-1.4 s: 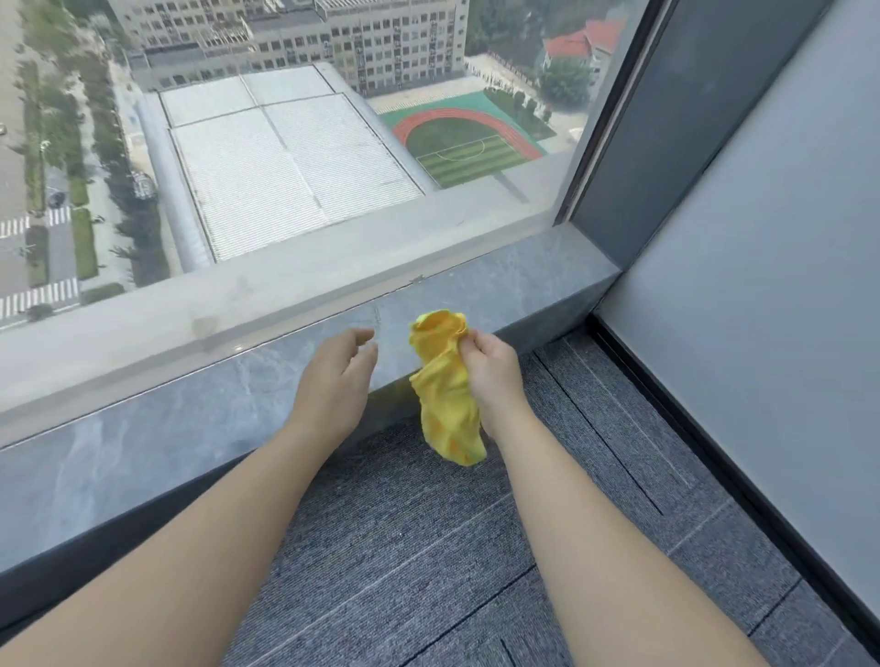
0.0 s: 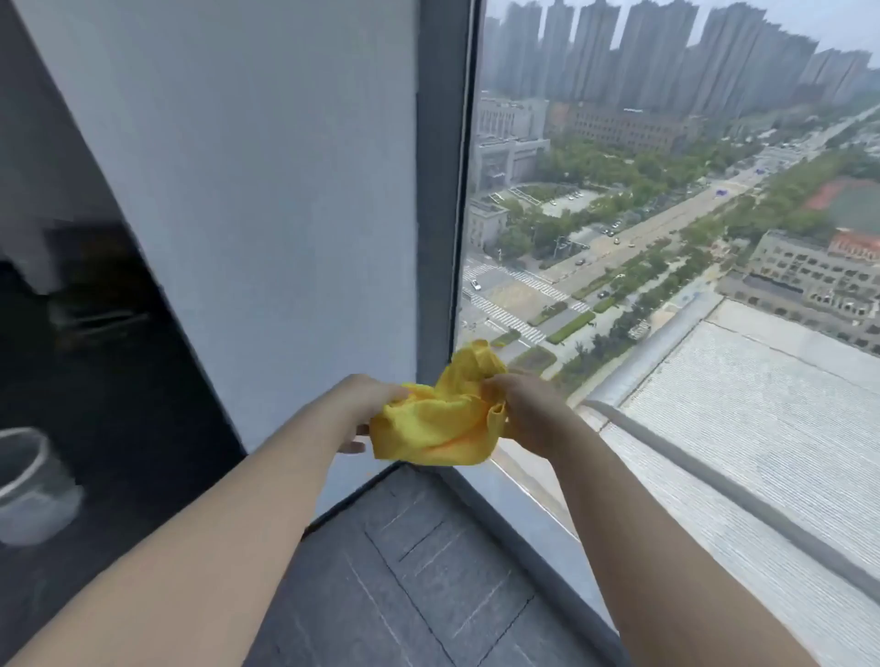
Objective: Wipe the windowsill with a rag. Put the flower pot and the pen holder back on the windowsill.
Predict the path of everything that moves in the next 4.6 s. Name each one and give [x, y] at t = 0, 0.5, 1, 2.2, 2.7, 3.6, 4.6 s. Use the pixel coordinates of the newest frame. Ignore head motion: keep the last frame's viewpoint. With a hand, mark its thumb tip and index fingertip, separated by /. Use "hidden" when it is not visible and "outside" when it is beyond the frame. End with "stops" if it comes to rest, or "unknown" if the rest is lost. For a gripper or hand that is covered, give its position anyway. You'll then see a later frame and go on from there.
yellow rag: [443, 417] outside hidden outside outside outside outside
left hand: [411, 393]/[404, 402] outside unknown
right hand: [479, 390]/[467, 378] outside outside outside outside unknown

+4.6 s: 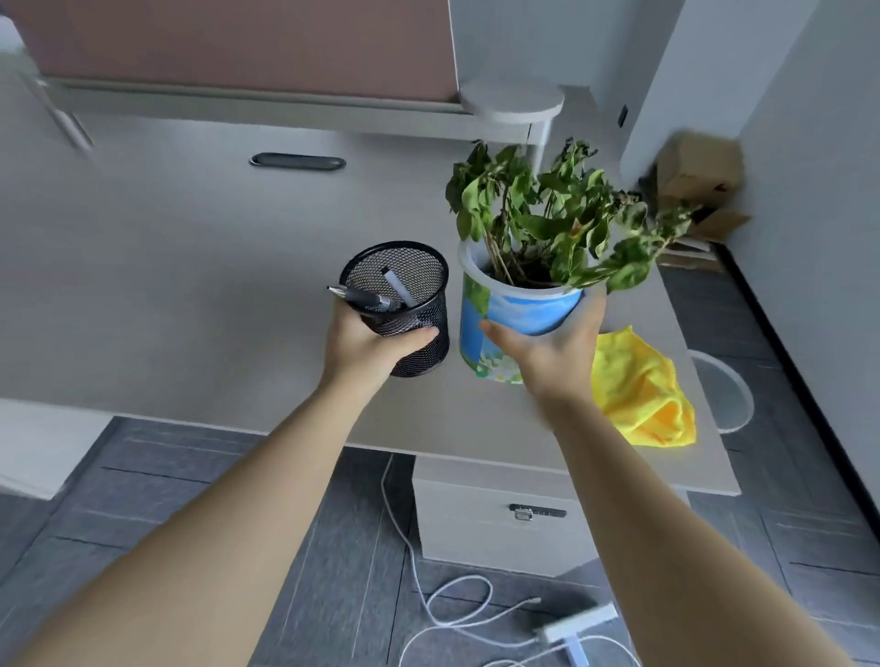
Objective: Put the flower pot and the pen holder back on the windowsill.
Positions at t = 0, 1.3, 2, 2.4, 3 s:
blue flower pot with plant: [520, 305] hidden hidden hidden outside
black mesh pen holder: [399, 307] hidden hidden hidden outside

